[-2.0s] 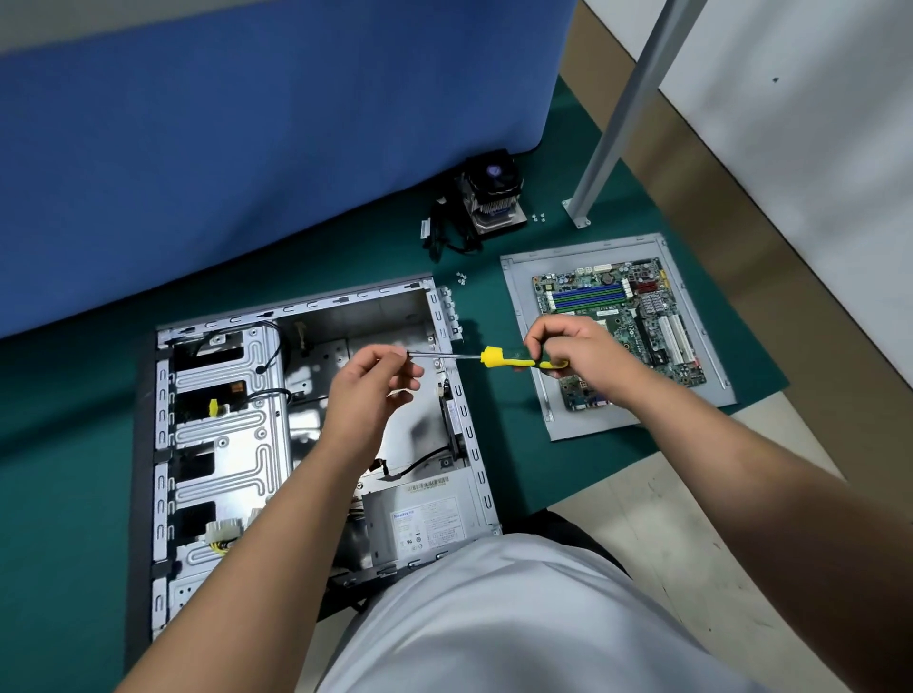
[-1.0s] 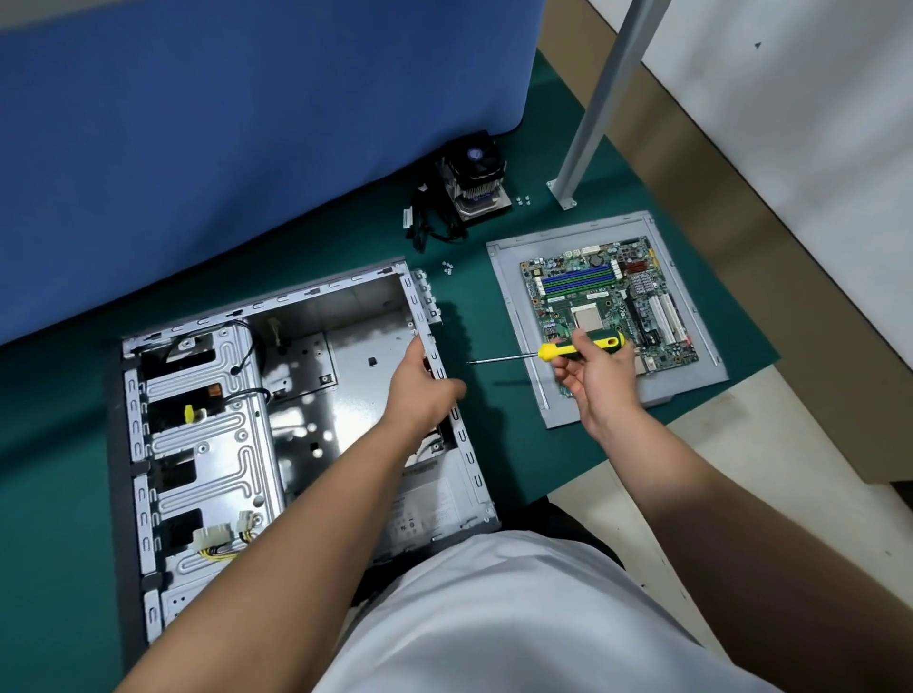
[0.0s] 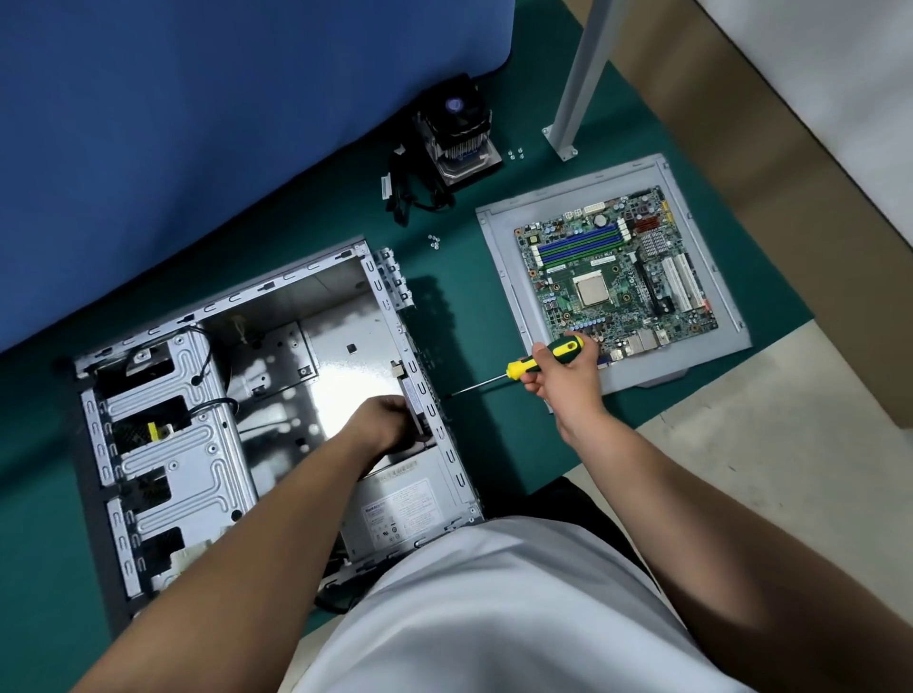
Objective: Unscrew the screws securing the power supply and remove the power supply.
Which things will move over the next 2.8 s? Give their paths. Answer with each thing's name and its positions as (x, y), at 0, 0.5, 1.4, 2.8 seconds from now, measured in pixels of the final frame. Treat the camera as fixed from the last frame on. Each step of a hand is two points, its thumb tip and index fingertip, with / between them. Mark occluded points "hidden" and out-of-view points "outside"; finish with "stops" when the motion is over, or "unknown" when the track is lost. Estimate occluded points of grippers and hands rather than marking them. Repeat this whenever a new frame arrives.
right hand: (538, 345)/(561, 336) (536, 350)/(558, 342) (537, 358)/(552, 340) (546, 336)/(536, 344)

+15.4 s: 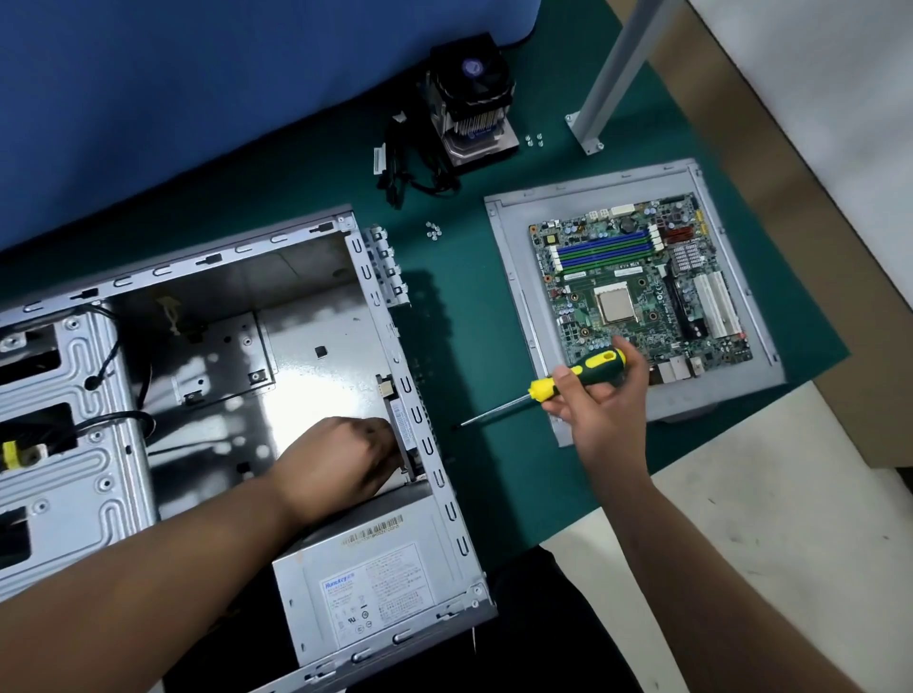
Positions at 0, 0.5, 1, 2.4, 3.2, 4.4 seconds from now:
yellow and green screwdriver: (542, 389) (527, 409) stops
right hand: (561, 366)/(605, 340) (545, 386)/(585, 363) (548, 388)/(587, 365) (556, 393)/(597, 372) (553, 397)/(593, 376) (582, 363)/(564, 394)

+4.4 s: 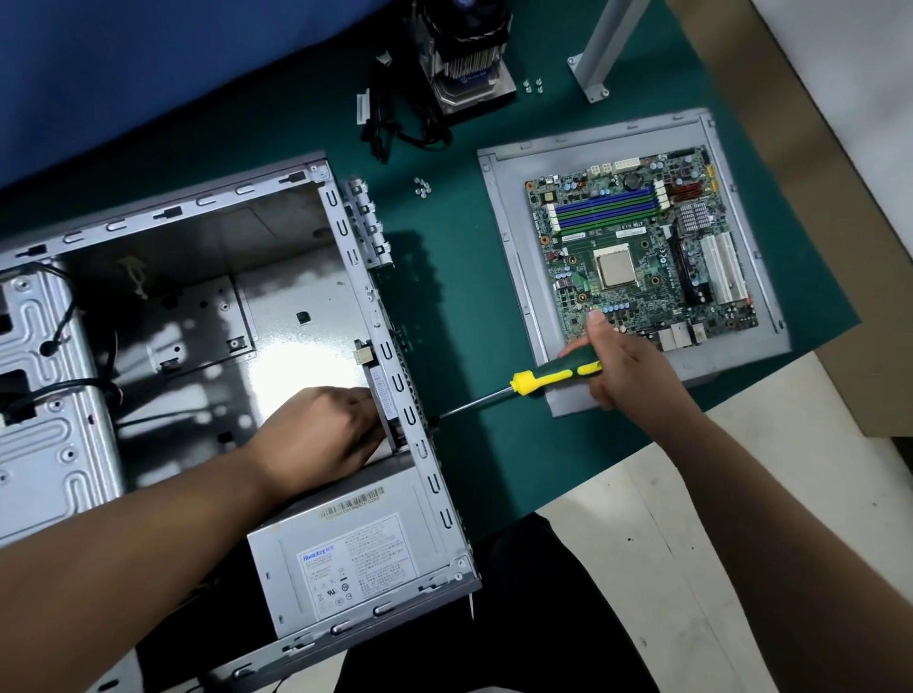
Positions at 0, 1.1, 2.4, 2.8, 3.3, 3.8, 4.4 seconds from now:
yellow and green screwdriver: (524, 383) (525, 382) (526, 383) (526, 384) (526, 383) (530, 392) (498, 336)
right hand: (578, 330)/(558, 363) (578, 359)/(571, 352) (566, 362)/(564, 355) (573, 340)/(569, 360) (560, 365)/(564, 353) (573, 398)/(567, 375) (530, 364)/(528, 338)

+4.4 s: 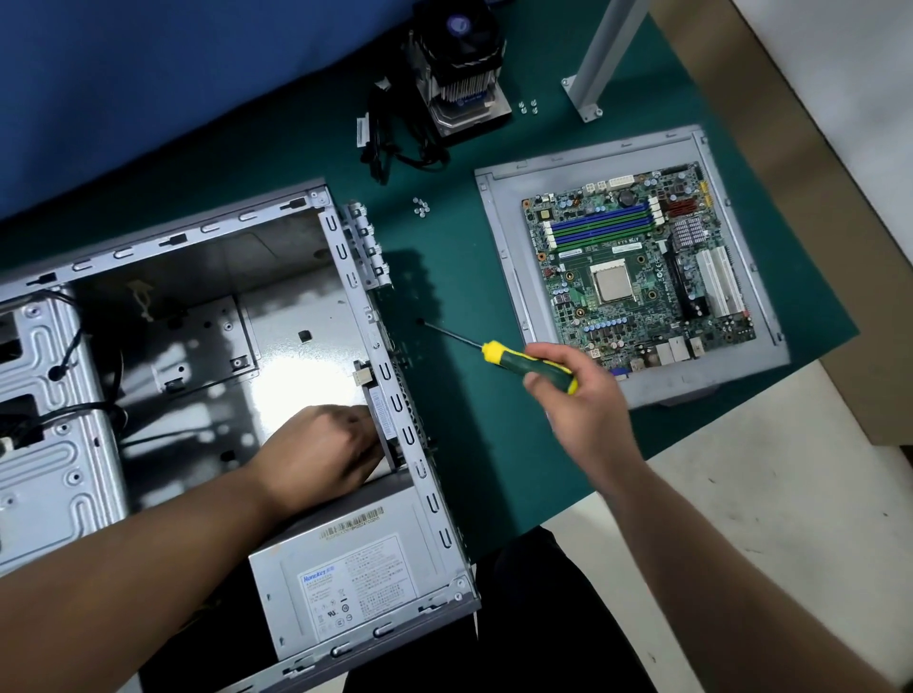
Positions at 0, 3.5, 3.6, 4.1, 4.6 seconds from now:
yellow and green screwdriver: (496, 353) (454, 355) stops
black cable with connector: hidden hidden hidden (318, 392) (250, 363)
left hand: (373, 450)/(364, 450) (380, 439)/(381, 434) (382, 436)/(383, 431) (312, 401)/(312, 401) (255, 386)/(265, 364)
right hand: (529, 380)/(526, 355) (432, 229)/(439, 212) (433, 244)/(446, 223) (456, 358)/(455, 339) (267, 330)/(268, 312)

